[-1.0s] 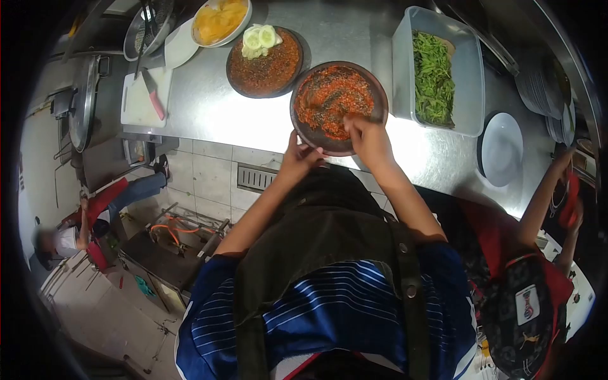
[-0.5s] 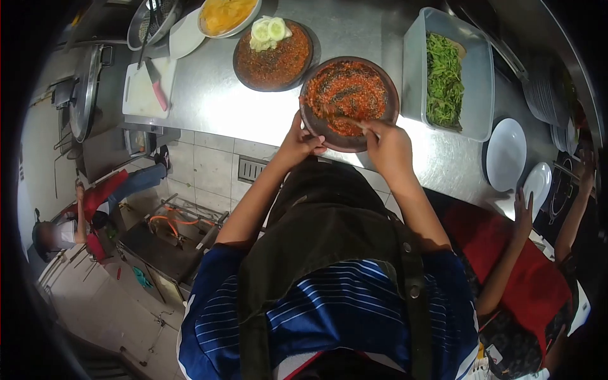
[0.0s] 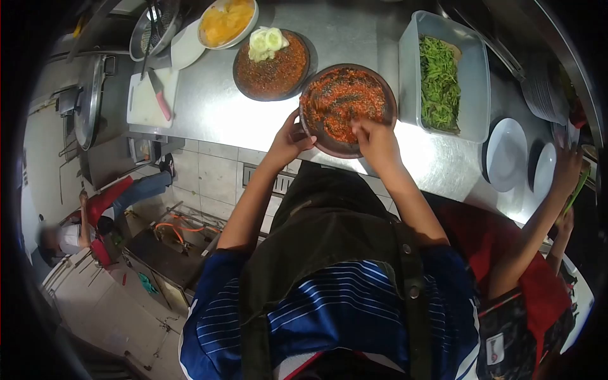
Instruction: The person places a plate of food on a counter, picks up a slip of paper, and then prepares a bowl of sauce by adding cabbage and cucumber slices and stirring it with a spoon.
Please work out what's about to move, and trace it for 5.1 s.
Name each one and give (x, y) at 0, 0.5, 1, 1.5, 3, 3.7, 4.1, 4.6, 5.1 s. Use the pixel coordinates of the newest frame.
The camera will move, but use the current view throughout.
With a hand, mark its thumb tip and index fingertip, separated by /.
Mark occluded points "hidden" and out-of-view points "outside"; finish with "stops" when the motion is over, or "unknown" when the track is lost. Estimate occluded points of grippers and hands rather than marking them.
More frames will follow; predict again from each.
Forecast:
metal spoon: (350, 119) (361, 132) (345, 121) (365, 140) (385, 110) (372, 139) (344, 140) (333, 135) (331, 119)
clay bowl of red chili sauce: (348, 110) (348, 111) (348, 111) (348, 112) (346, 107) (337, 104) (336, 103) (338, 102) (342, 103)
left hand: (315, 138)/(302, 107) (315, 148)/(306, 118) (297, 168)/(295, 151) (331, 157)/(328, 146) (316, 139)/(300, 117) (305, 134)/(292, 106) (301, 136)/(293, 107) stops
right hand: (358, 129)/(357, 127) (375, 143)/(374, 135) (352, 133)/(351, 127) (375, 145)/(374, 140) (397, 126)/(397, 124) (388, 154)/(386, 151) (356, 147)/(356, 141) (342, 144)/(341, 137) (346, 137)/(345, 132)

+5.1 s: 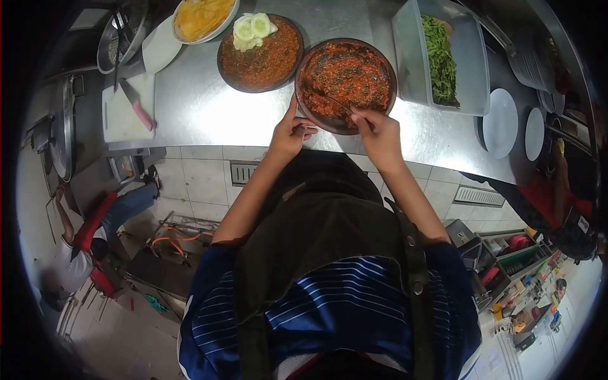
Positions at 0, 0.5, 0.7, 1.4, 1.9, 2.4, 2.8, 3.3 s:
metal spoon: (338, 104) (343, 119) (374, 129) (382, 123) (383, 128) (365, 136) (403, 110) (360, 122)
left hand: (302, 126)/(293, 96) (306, 127)/(294, 98) (308, 129)/(295, 101) (306, 132)/(304, 105) (307, 132)/(312, 112) (306, 131)/(316, 115) stops
right hand: (357, 121)/(354, 115) (356, 130)/(356, 123) (385, 138)/(383, 134) (395, 129)/(393, 125) (402, 147)/(399, 143) (389, 147)/(384, 148) (417, 131)/(414, 126) (374, 136)/(374, 131)

